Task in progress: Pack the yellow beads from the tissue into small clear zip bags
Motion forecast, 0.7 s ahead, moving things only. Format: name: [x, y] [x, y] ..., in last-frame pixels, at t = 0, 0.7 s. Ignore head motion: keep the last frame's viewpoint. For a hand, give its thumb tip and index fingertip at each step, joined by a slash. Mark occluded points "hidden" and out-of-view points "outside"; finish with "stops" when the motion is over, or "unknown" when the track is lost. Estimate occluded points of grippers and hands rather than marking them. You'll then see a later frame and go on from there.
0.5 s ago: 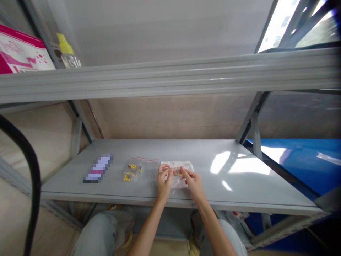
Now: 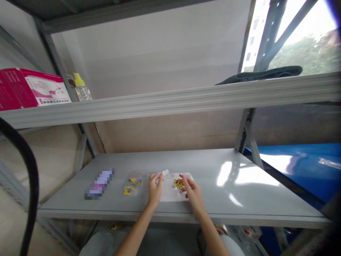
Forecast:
empty clear zip bag with red seal: [163, 174] [152, 178]
left hand: [162, 174]/[164, 179] [153, 171]/[150, 173]
right hand: [184, 177]/[179, 176] [191, 178]/[185, 176]

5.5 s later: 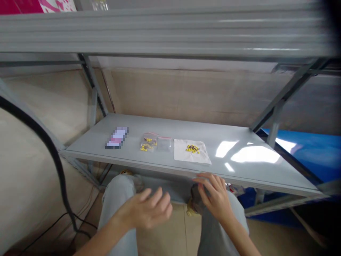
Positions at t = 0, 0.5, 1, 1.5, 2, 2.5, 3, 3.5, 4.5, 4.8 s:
clear zip bag with red seal: [147, 144] [149, 144] [154, 134] [187, 154] [181, 151] [182, 153] [181, 157] stops
right hand: [202, 185]/[194, 182] [214, 194]/[207, 192] [204, 184]/[199, 182] [193, 149]/[192, 156] [189, 153]/[185, 157] [184, 153]/[181, 155] [182, 156]/[180, 159] stops

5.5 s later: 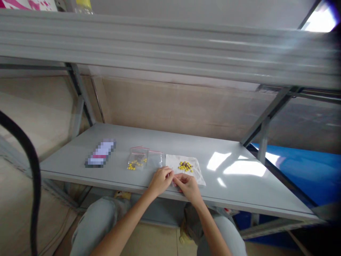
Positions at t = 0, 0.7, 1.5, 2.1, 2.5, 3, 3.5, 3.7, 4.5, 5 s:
clear zip bag with red seal: [173, 182] [173, 181] [176, 183] [178, 183] [178, 183] [176, 186] [177, 182] [178, 181] [180, 175] [178, 173]
left hand: [173, 172]/[171, 180] [172, 171]/[173, 179] [175, 178]/[175, 181] [175, 179]/[174, 182] [173, 178]/[174, 183] [172, 179]/[174, 183] [180, 184]/[181, 187] [185, 189]/[183, 190] [178, 177]/[179, 171] [185, 171]/[180, 165]
right hand: [173, 177]/[171, 181] [175, 176]/[173, 175] [177, 179]/[174, 179] [179, 176]/[177, 178] [177, 179]/[176, 178] [175, 182]/[171, 177] [178, 186]/[175, 190] [176, 187]/[175, 190] [190, 175]/[184, 174] [183, 175]/[176, 173]

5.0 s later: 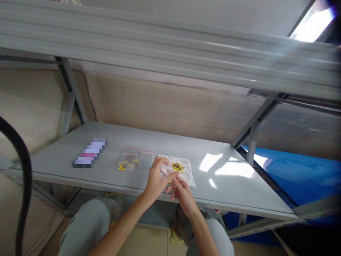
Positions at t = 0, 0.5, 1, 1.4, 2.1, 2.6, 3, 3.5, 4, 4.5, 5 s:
clear zip bag with red seal: [169, 175] [181, 161] [193, 166] [194, 167] [191, 170] [197, 168] [175, 173] [170, 172] [167, 175] [168, 181] [168, 182]
left hand: [175, 173]/[171, 167] [176, 185]/[173, 165] [174, 182]/[176, 166] [175, 183]/[176, 170] [176, 183]/[176, 170] [171, 176]/[170, 160] [170, 175]/[174, 169] [165, 169]/[167, 174] [163, 168]/[165, 172] [165, 169]/[166, 171] [166, 170]/[167, 172]
right hand: [174, 178]/[167, 175] [189, 167]/[187, 165] [200, 165]/[198, 162] [197, 165]/[196, 162] [197, 164]/[196, 162] [206, 165]/[207, 163] [184, 166]/[186, 159] [176, 168]/[174, 165] [175, 168]/[171, 170] [174, 168]/[172, 173] [171, 169]/[169, 172]

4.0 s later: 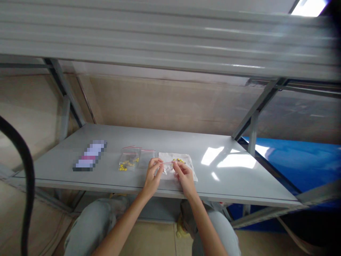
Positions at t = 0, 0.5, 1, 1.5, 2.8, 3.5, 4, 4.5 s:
clear zip bag with red seal: [168, 172] [169, 178] [169, 180] [168, 178] [167, 174] [168, 182] [167, 178] [163, 181]
right hand: [175, 164]/[171, 167] [174, 165]/[172, 170] [171, 166]/[169, 169] [170, 167]/[168, 171] [171, 166]/[170, 173] [170, 164]/[172, 174] [171, 166]/[170, 171] [169, 166]/[169, 174]

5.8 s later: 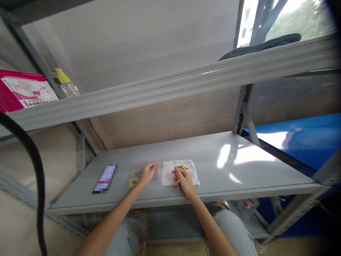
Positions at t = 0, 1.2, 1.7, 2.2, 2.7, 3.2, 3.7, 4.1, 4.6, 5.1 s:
clear zip bag of yellow beads: [135, 178] [135, 178] [136, 175] [137, 162] [138, 173] [166, 184] [165, 191] [163, 186] [166, 185] [166, 187]
left hand: [157, 165]/[158, 170] [145, 175]/[138, 171] [139, 174]/[140, 164] [137, 165]/[139, 158] [140, 167]/[143, 167] [164, 175]/[167, 181] [168, 182]/[168, 189] [160, 179]/[161, 177] [167, 180]/[166, 190] [165, 179]/[164, 189]
right hand: [176, 167]/[172, 174] [172, 171]/[169, 178] [171, 172]/[171, 179] [170, 172]/[170, 177] [170, 172]/[169, 177] [173, 170]/[168, 174] [168, 181]/[170, 188] [169, 178]/[169, 183] [165, 182]/[167, 188] [165, 183]/[168, 189]

